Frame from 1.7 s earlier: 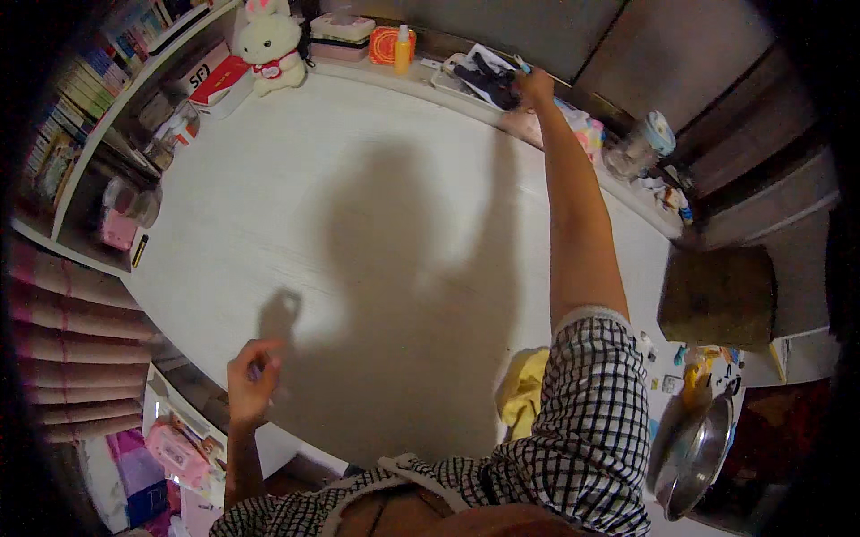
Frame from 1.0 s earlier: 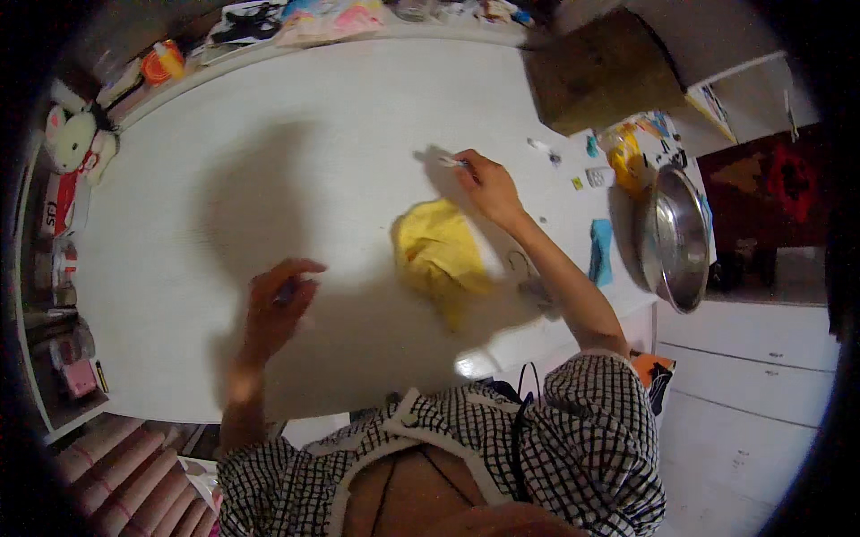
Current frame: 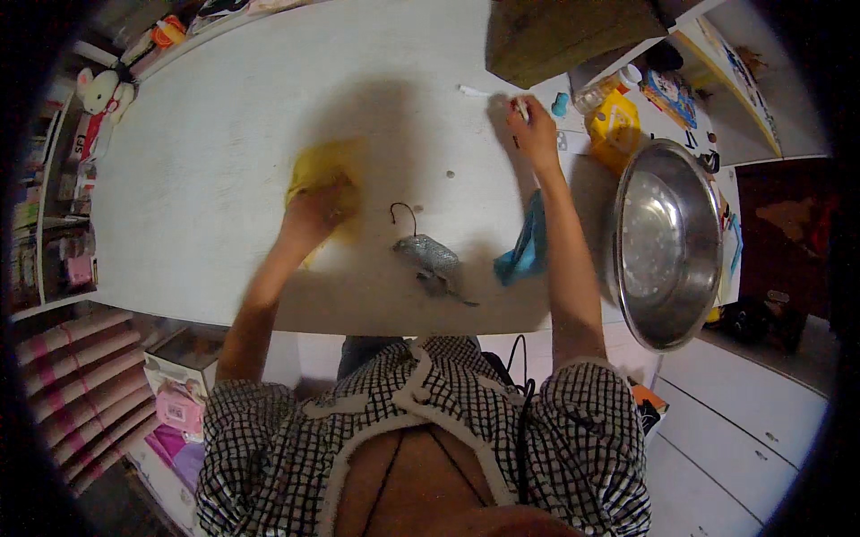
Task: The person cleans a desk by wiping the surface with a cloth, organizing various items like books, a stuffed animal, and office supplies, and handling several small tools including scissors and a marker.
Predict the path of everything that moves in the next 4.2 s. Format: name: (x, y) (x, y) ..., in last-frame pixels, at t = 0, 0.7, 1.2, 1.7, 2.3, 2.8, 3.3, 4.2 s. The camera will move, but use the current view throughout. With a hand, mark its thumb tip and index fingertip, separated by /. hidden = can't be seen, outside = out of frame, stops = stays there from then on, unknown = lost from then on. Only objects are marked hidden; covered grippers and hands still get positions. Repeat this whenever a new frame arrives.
small white tube: (472, 91) (496, 157) (498, 250) (594, 379) (572, 381) (614, 356) (675, 352) (579, 257)
looped cord with blue band: (521, 109) (508, 231) (513, 278) (558, 399) (549, 396) (591, 374) (651, 367) hidden
blue binder clip: hidden hidden hidden (576, 360) (549, 364) (587, 347) (512, 383) (339, 432)
small purple item: hidden (422, 155) (451, 225) (540, 274) (491, 373) (576, 351) (501, 393) (351, 450)
left hand: (350, 208)/(344, 175) (469, 166)/(482, 125) (481, 246)/(487, 226) (556, 293)/(573, 278) (510, 384)/(522, 372) (586, 354)/(599, 348) (574, 333)/(579, 327) (333, 441)/(334, 430)
right hand: (505, 106)/(511, 98) (511, 159)/(479, 163) (499, 255)/(496, 270) (603, 368)/(591, 362) (582, 365)/(571, 367) (617, 351)/(609, 348) (679, 350)/(678, 329) (579, 259)/(573, 255)

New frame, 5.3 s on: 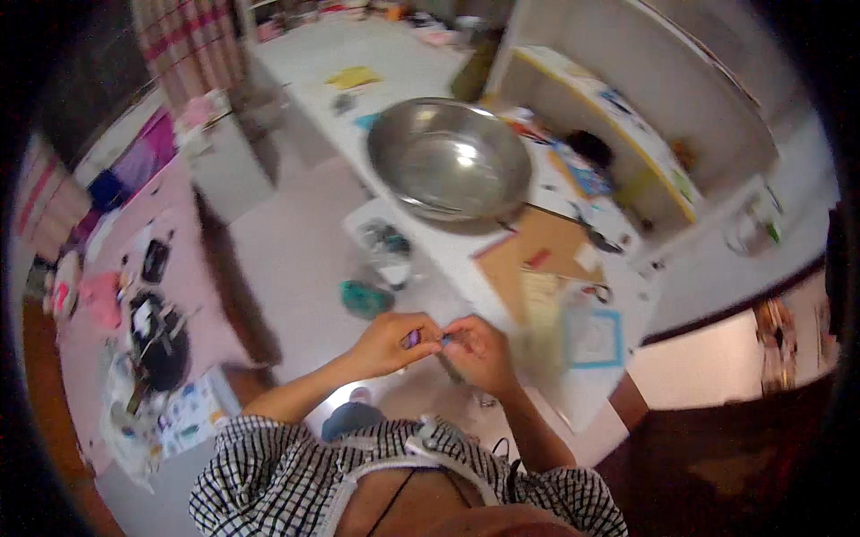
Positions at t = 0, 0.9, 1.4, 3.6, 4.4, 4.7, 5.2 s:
yellow cloth: (353, 78) (353, 78) (353, 78) (483, 82) (374, 74) (373, 80) (309, 58)
blue binder clip: (445, 341) (280, 74) (270, 20) hidden hidden hidden hidden
small purple item: (411, 340) (264, 83) hidden (284, 58) (280, 59) (279, 53) (281, 52)
left hand: (437, 344)/(434, 334) (278, 69)/(279, 81) (273, 9)/(273, 11) (291, 58)/(293, 58) (289, 58)/(290, 57) (287, 53)/(291, 50) (288, 51)/(292, 45)
right hand: (448, 343)/(447, 325) (280, 82)/(283, 58) (331, 52)/(339, 47) (472, 77)/(481, 76) (350, 70)/(360, 65) (357, 79)/(367, 76) (297, 60)/(306, 55)

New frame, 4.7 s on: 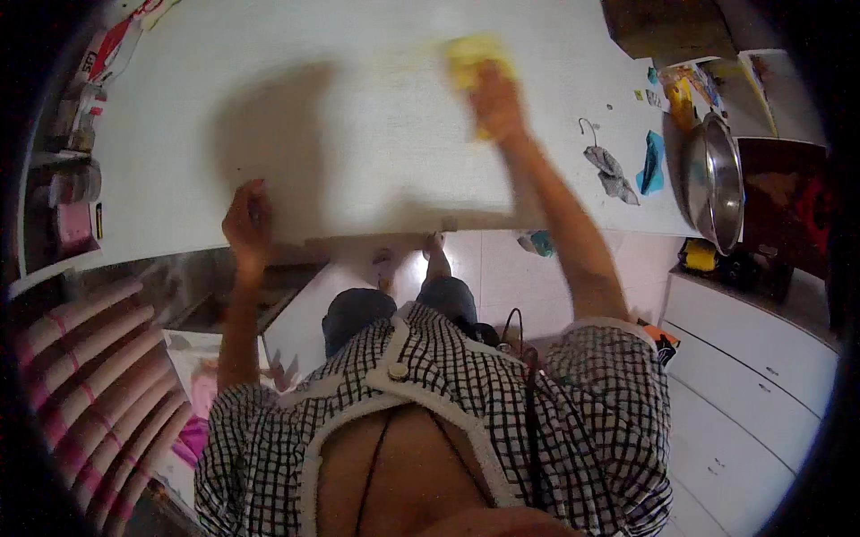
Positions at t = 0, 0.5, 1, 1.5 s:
yellow cloth: (480, 74) (313, 144) (543, 168) (611, 183)
small purple item: (254, 212) (249, 206) (513, 189) hidden
grey fabric scrap: (606, 168) (606, 168) (606, 168) (577, 61)
left hand: (265, 191)/(261, 178) (253, 186)/(247, 171) (531, 187)/(543, 166) (574, 74)/(565, 58)
right hand: (468, 96)/(472, 77) (315, 174)/(312, 146) (527, 198)/(537, 172) (616, 194)/(618, 180)

